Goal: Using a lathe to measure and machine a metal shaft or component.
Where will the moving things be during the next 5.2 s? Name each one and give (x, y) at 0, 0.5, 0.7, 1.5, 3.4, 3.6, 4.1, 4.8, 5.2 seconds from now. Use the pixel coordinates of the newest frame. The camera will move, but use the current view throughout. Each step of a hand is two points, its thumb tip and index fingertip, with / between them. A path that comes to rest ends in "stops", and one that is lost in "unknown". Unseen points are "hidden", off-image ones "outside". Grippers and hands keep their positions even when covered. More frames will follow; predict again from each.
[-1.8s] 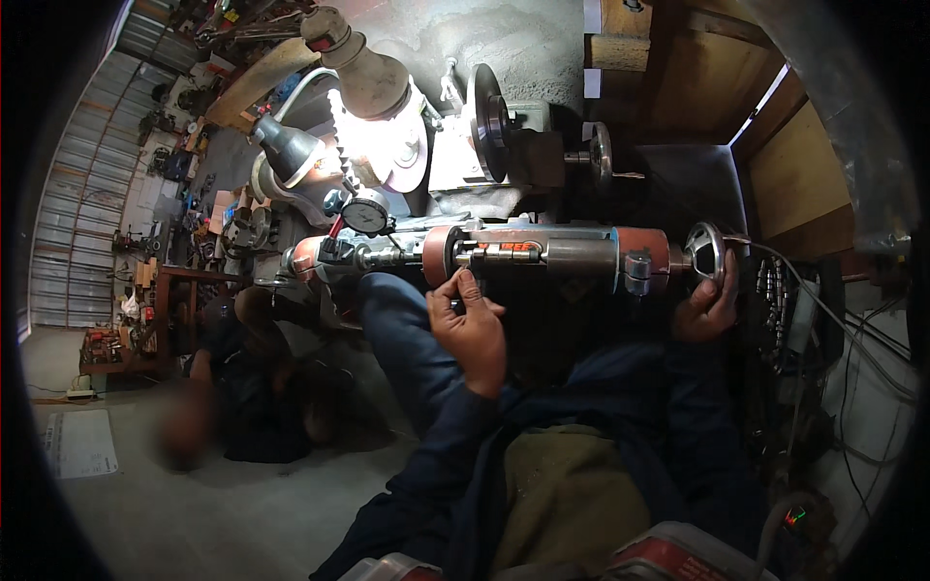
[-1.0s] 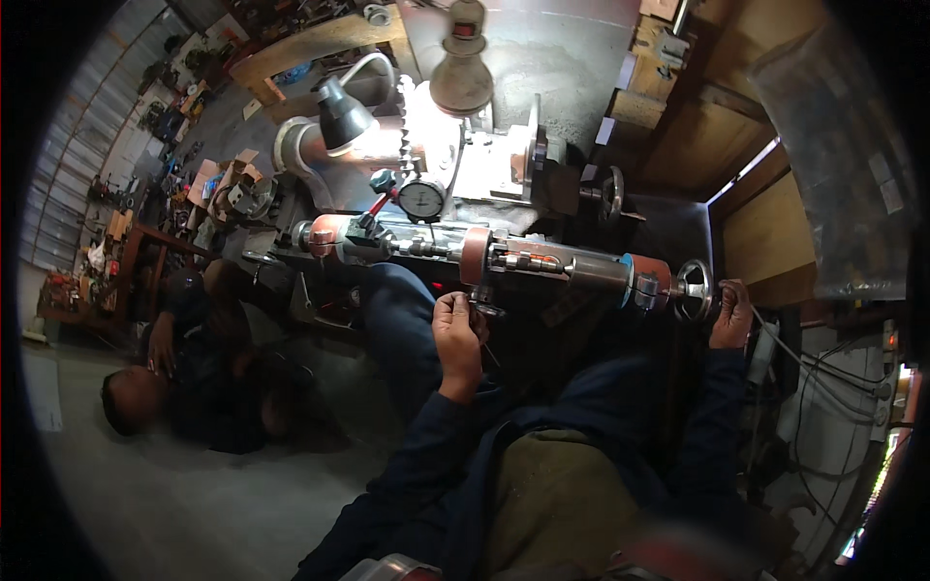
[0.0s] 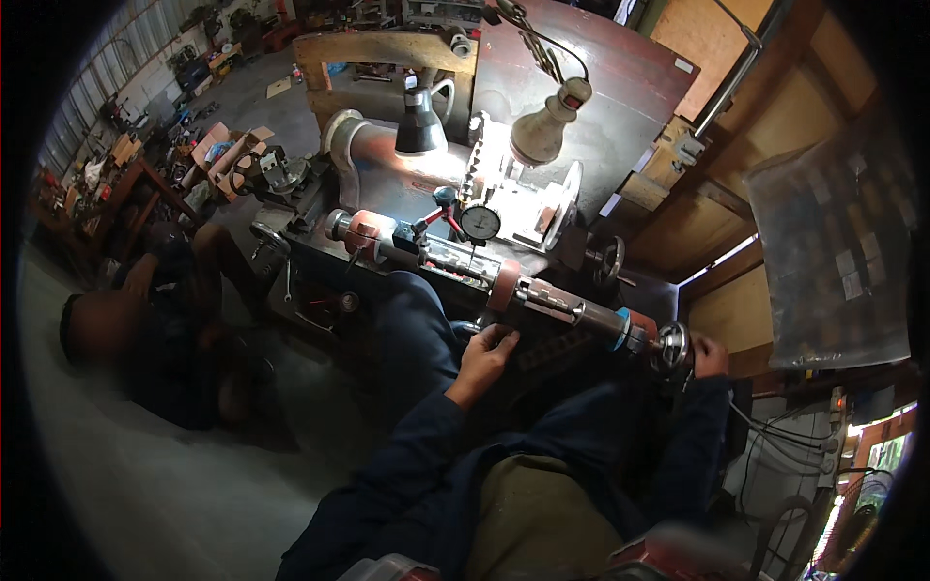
blue and black ribbed-grip hand tool: hidden hidden hidden hidden hidden hidden (660, 490) (702, 457) (573, 361)
small hex key: hidden hidden hidden (565, 373) hidden (641, 385) hidden hidden hidden
left hand: (516, 336)/(517, 338) (563, 359)/(573, 373) (584, 376)/(590, 392) (564, 388)/(553, 391) (584, 396)/(588, 403) (539, 387)/(547, 377) (537, 384)/(534, 388) (591, 424)/(594, 421) (585, 369)/(588, 347)
right hand: (690, 343)/(689, 339) (672, 350)/(674, 342) (679, 376)/(680, 368) (691, 370)/(687, 369) (580, 419)/(575, 414) (647, 406)/(643, 402) (686, 498)/(690, 498) (692, 455)/(708, 458) (671, 385)/(692, 366)

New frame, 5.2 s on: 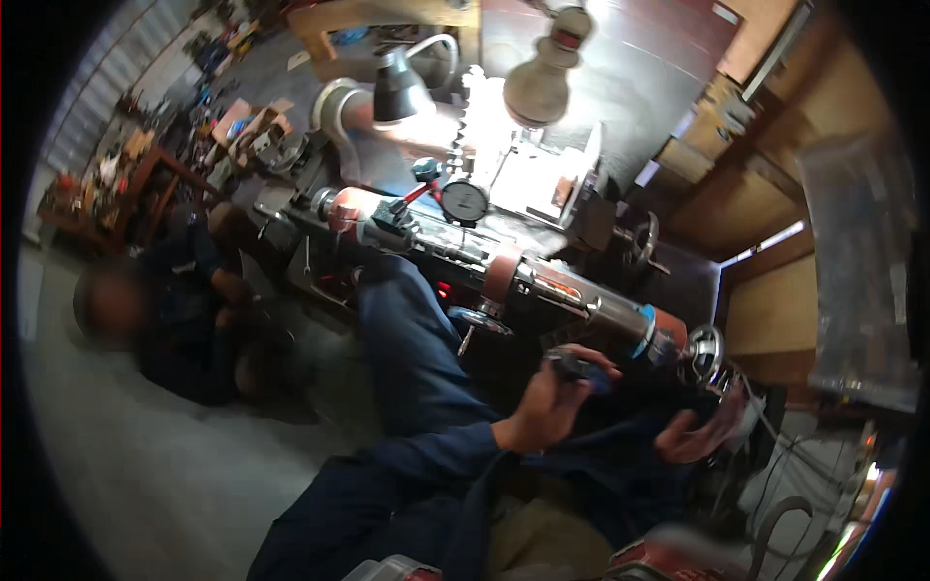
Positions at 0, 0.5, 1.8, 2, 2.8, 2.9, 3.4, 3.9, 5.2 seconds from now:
blue and black ribbed-grip hand tool: (578, 370) (395, 284) (424, 280) (437, 281) (438, 292) (413, 301) (426, 286) (440, 289) (445, 293)
left hand: (591, 383)/(599, 356) (411, 283)/(377, 267) (443, 276)/(424, 263) (457, 278)/(436, 262) (465, 287)/(434, 273) (434, 293)/(409, 280) (435, 295)/(424, 253) (442, 303)/(432, 250) (453, 306)/(431, 252)
right hand: (694, 408)/(722, 386) (748, 344)/(739, 341) (721, 346)/(728, 330) (713, 360)/(727, 340) (704, 380)/(723, 381) (702, 381)/(722, 384) (684, 376)/(696, 371) (709, 369)/(724, 356) (701, 379)/(724, 378)

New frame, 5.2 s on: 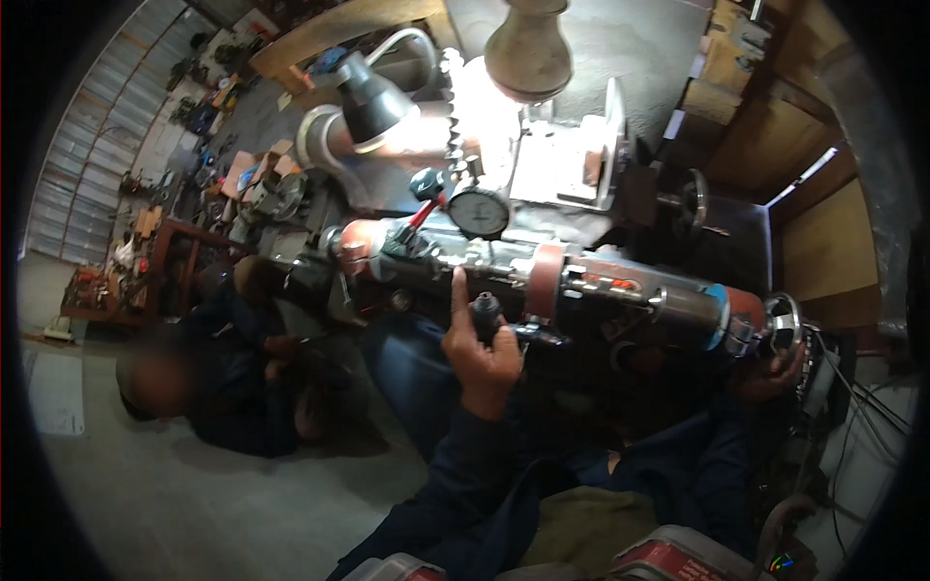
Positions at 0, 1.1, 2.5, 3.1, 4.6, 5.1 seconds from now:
steel camshaft: (494, 270) (523, 250) (514, 259) (497, 264) stops
blue and black ribbed-grip hand tool: (485, 314) (656, 390) (467, 313) (467, 315) (465, 324) (463, 316)
left hand: (496, 329)/(459, 273) (642, 416)/(660, 374) (493, 307)/(462, 296) (494, 307)/(449, 300) (489, 315)/(447, 311) (482, 307)/(447, 298)
right hand: (778, 353)/(801, 345) (790, 302)/(788, 293) (790, 341)/(800, 327) (784, 350)/(791, 337) (777, 352)/(781, 343) (804, 339)/(800, 333)

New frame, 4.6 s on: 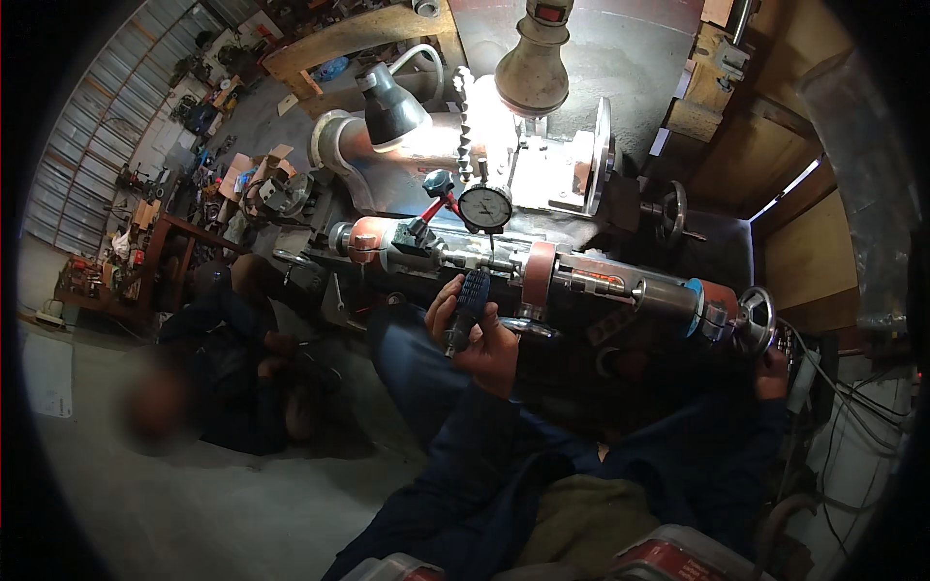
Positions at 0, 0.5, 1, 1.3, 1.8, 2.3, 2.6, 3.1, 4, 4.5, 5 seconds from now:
blue and black ribbed-grip hand tool: (468, 308) (465, 303) (466, 298) (464, 312) (465, 314) (467, 315) (463, 313) (458, 314) (468, 304) (466, 313) (446, 315)
left hand: (489, 301)/(452, 296) (483, 295)/(452, 286) (489, 288)/(453, 281) (491, 300)/(452, 298) (486, 307)/(449, 304) (487, 306)/(449, 304) (482, 305)/(445, 303) (479, 304)/(440, 305) (488, 295)/(453, 291) (488, 294)/(450, 294) (471, 305)/(429, 304)
right hand: (757, 351)/(760, 343) (782, 333)/(778, 329) (777, 350)/(771, 343) (777, 350)/(772, 341) (786, 329)/(782, 323) (760, 304)/(756, 298) (753, 342)/(751, 335) (782, 303)/(777, 298) (748, 326)/(745, 317) (743, 316)/(743, 306) (748, 343)/(751, 331)

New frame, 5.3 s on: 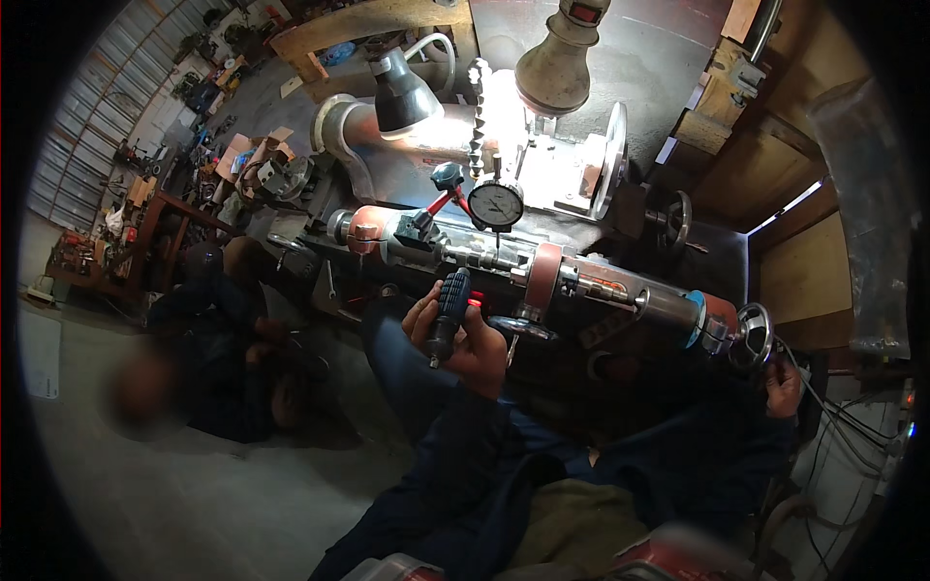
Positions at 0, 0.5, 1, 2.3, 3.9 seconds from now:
blue and black ribbed-grip hand tool: (450, 312) (452, 314) (452, 311) (474, 298) (465, 314)
left hand: (474, 304)/(433, 301) (474, 304)/(435, 303) (477, 302)/(435, 299) (501, 290)/(460, 285) (487, 306)/(448, 300)
right hand: (766, 370)/(767, 356) (772, 309)/(763, 311) (756, 366)/(756, 360) (778, 346)/(773, 343) (755, 349)/(746, 346)

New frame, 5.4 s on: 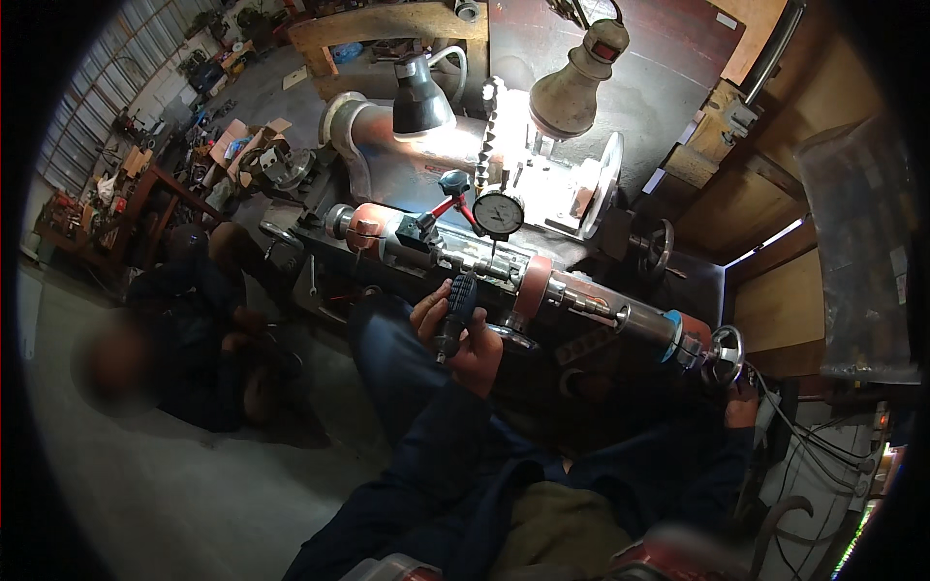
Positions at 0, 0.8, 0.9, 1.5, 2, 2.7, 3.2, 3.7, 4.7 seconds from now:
blue and black ribbed-grip hand tool: (456, 314) (479, 301) (478, 301) (455, 319) (461, 321) (462, 319) (464, 317) (472, 316) (484, 297)
left hand: (476, 307)/(442, 299) (503, 295)/(472, 284) (504, 293)/(475, 284) (479, 311)/(442, 299) (484, 314)/(447, 305) unknown
right hand: (729, 380)/(724, 382) (718, 381)/(714, 380) (718, 383)/(713, 381) (719, 388)/(718, 383) (755, 353)/(747, 351) (722, 365)/(719, 364) (753, 360)/(746, 358) (750, 328)/(743, 326) (731, 353)/(743, 324)

